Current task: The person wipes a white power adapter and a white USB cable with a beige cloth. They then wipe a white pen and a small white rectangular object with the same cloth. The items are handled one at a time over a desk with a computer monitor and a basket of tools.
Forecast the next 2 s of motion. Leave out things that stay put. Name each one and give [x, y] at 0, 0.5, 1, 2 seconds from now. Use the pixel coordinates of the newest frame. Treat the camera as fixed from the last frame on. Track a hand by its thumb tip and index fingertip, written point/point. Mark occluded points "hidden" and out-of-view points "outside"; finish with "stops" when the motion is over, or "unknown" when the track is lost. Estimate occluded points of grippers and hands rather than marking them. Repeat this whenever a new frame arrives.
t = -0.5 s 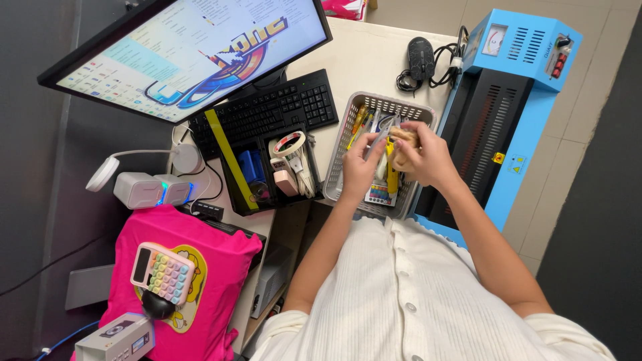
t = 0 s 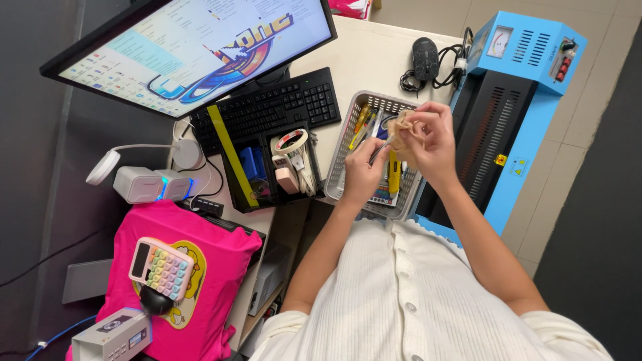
beige cloth: [404, 138] [419, 135] [403, 159] [345, 170]
white pen: [380, 149] [395, 147] [385, 151] [315, 172]
left hand: [387, 145]/[383, 147] [394, 153]/[392, 160] [384, 159]/[385, 164] [319, 176]/[322, 168]
right hand: [404, 131]/[409, 119] [437, 111]/[438, 107] [405, 138]/[400, 138] [342, 164]/[351, 158]

